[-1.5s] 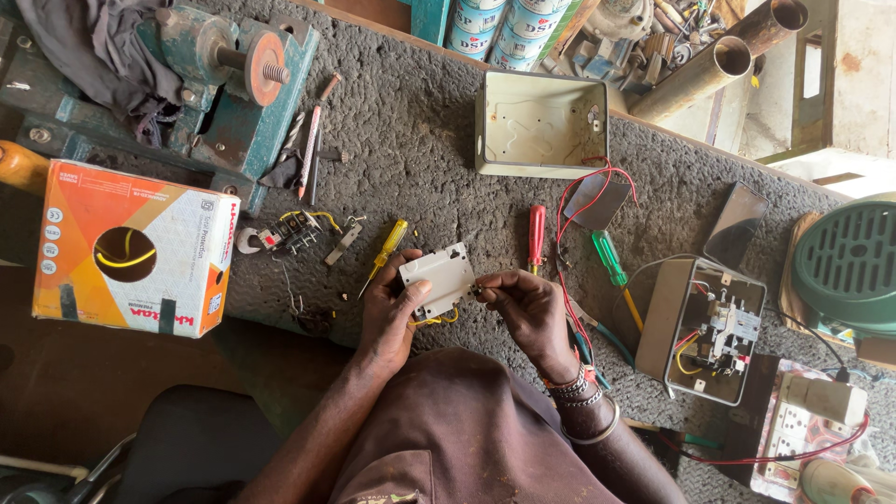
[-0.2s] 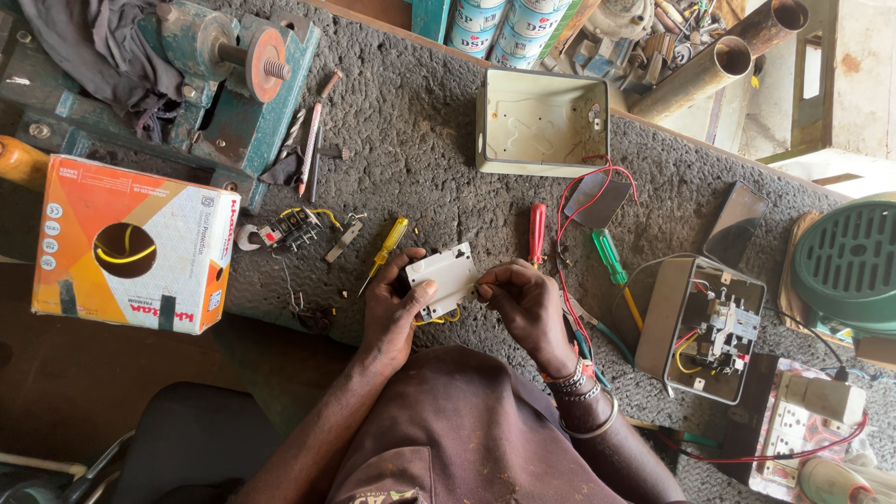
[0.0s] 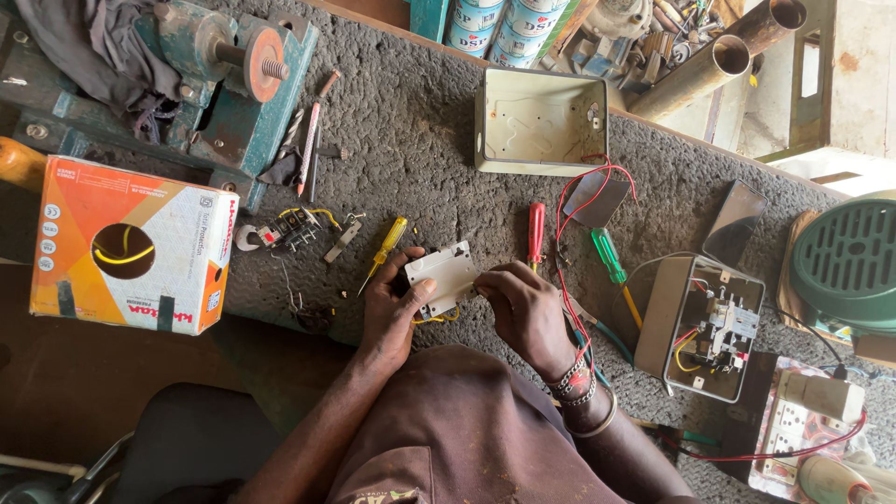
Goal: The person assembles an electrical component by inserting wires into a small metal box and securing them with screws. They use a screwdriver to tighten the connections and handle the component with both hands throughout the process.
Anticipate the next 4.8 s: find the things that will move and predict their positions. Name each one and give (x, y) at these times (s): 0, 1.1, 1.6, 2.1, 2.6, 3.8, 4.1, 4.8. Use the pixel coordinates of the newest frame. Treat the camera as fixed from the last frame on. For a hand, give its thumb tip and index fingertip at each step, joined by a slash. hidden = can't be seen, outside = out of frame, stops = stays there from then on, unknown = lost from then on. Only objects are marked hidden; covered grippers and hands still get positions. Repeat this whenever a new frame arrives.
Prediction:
white and black contactor block: (441, 280) (441, 280) (442, 282) (442, 280) (441, 279) (435, 307) stops
left hand: (429, 284)/(422, 255) (432, 284)/(423, 255) (433, 285)/(424, 255) (431, 284)/(422, 254) (432, 283)/(424, 255) (427, 313)/(420, 281) (419, 311)/(409, 280) (419, 310)/(411, 278)
right hand: (487, 289)/(480, 281) (479, 297)/(483, 291) (474, 280)/(495, 300) (478, 297)/(485, 291) (478, 290)/(488, 288) (467, 307)/(479, 313) stops

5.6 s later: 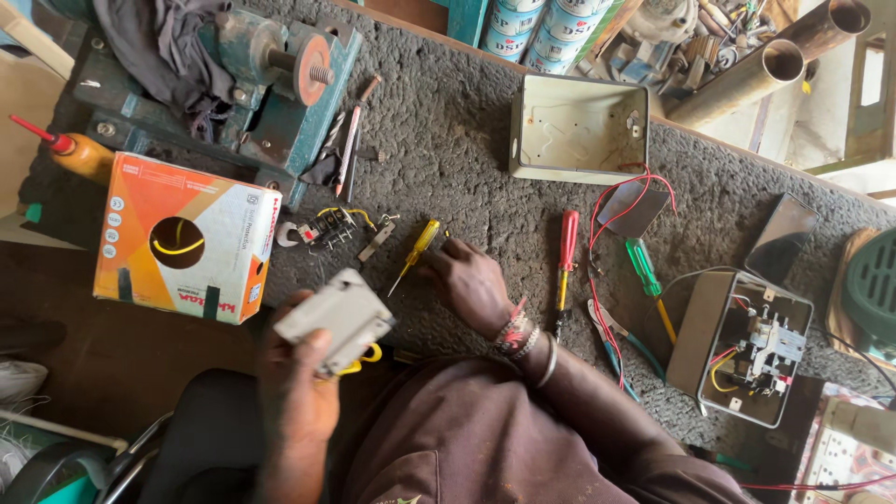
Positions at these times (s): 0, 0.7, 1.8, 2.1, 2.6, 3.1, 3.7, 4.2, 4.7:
white and black contactor block: (335, 323) (469, 294) (470, 288) (470, 287) (469, 288) (469, 287) (469, 287) (479, 292) (460, 285)
yellow screwdriver: (417, 251) (417, 251) (417, 251) (417, 251) (417, 251) (417, 251) (417, 251) (417, 251) (458, 217)
left hand: (320, 336)/(309, 299) (471, 300)/(459, 267) (488, 294)/(459, 251) (491, 290)/(459, 251) (492, 296)/(460, 250) (491, 295)/(458, 249) (491, 295)/(458, 249) (481, 299)/(456, 254) (449, 289)/(448, 261)
right hand: (424, 274)/(427, 261) (496, 310)/(493, 299) (485, 290)/(482, 276) (485, 292)/(484, 283) (486, 292)/(488, 286) (474, 287)/(484, 286) (482, 296)/(489, 289) (488, 234)/(496, 212) (471, 229)/(468, 208)

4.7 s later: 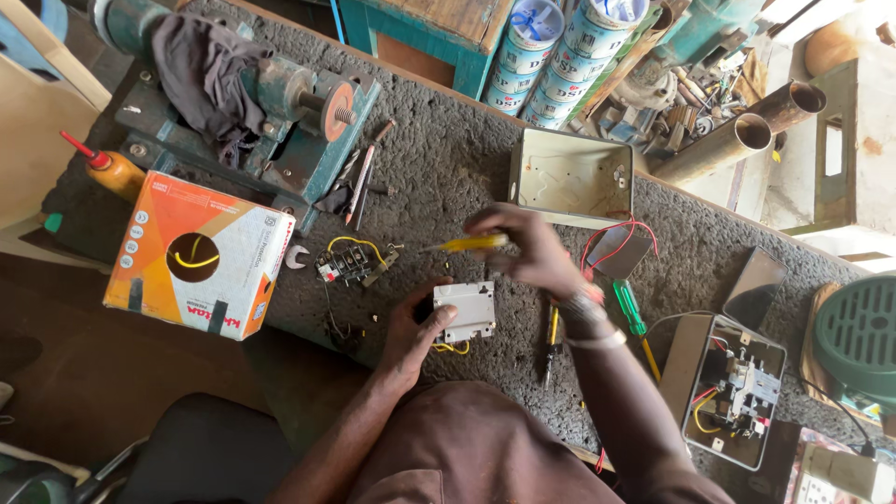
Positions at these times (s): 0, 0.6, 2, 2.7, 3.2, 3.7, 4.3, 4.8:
yellow screwdriver: (463, 245) (475, 301) (466, 299) (457, 301) (452, 301) (458, 306) (457, 304) (465, 303)
right hand: (476, 256)/(474, 236) (480, 307)/(490, 278) (476, 307)/(476, 297) (453, 314)/(476, 294) (446, 317)/(469, 296) (449, 320)/(477, 301) (451, 324)/(476, 303) (456, 317)/(488, 300)

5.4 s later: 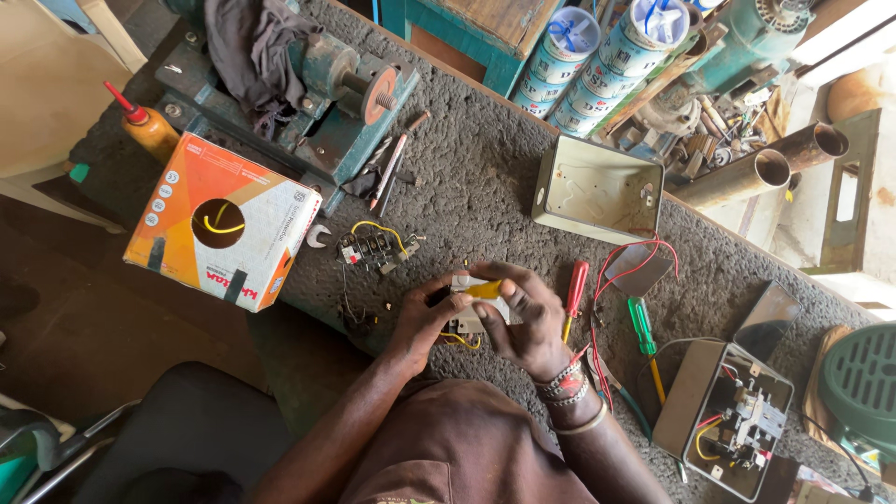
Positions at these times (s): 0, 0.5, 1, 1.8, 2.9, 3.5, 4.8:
right hand: (474, 307)/(505, 284) (475, 296)/(503, 272) (476, 296)/(491, 269) (467, 309)/(499, 290) (503, 305)/(517, 291) (471, 313)/(496, 291) (468, 304)/(505, 286)

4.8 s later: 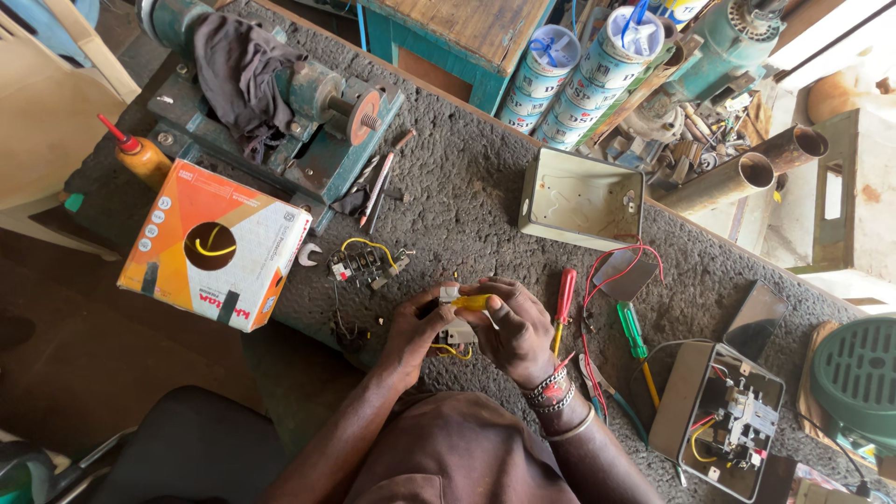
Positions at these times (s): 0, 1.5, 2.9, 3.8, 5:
white and black contactor block: (452, 318) (468, 314) stops
yellow screwdriver: (470, 302) (538, 333) (538, 338) (536, 345) (531, 331)
right hand: (456, 315)/(488, 295) (541, 345)/(568, 323) (529, 338)/(568, 324) (528, 347)/(566, 337) (531, 335)/(554, 326)

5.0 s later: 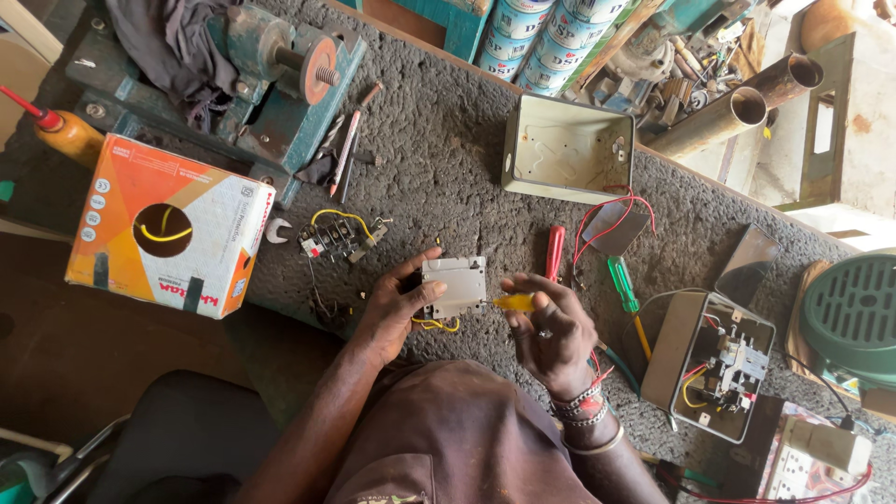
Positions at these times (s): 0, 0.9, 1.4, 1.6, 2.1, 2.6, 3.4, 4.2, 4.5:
white and black contactor block: (452, 286) (449, 287) (442, 292) (442, 305) stops
yellow screwdriver: (512, 302) (496, 259) stops
small metal screw: hidden hidden hidden hidden hidden hidden (552, 278) (476, 262) (487, 263)
left hand: (441, 289)/(439, 254) (437, 273)/(428, 245) (436, 284)/(407, 246) (440, 305)/(404, 248) (443, 326)/(420, 259) (528, 324)/(533, 287) (395, 328)/(393, 301) (469, 250)/(471, 251) (480, 254)/(481, 261)
right hand: (512, 307)/(535, 298) (588, 281)/(584, 269) (573, 279)/(576, 275) (555, 278)/(556, 271) (563, 284)/(564, 276) (566, 281)/(563, 275) (559, 279)/(554, 280) (490, 273)/(483, 268) (498, 273)/(493, 271)

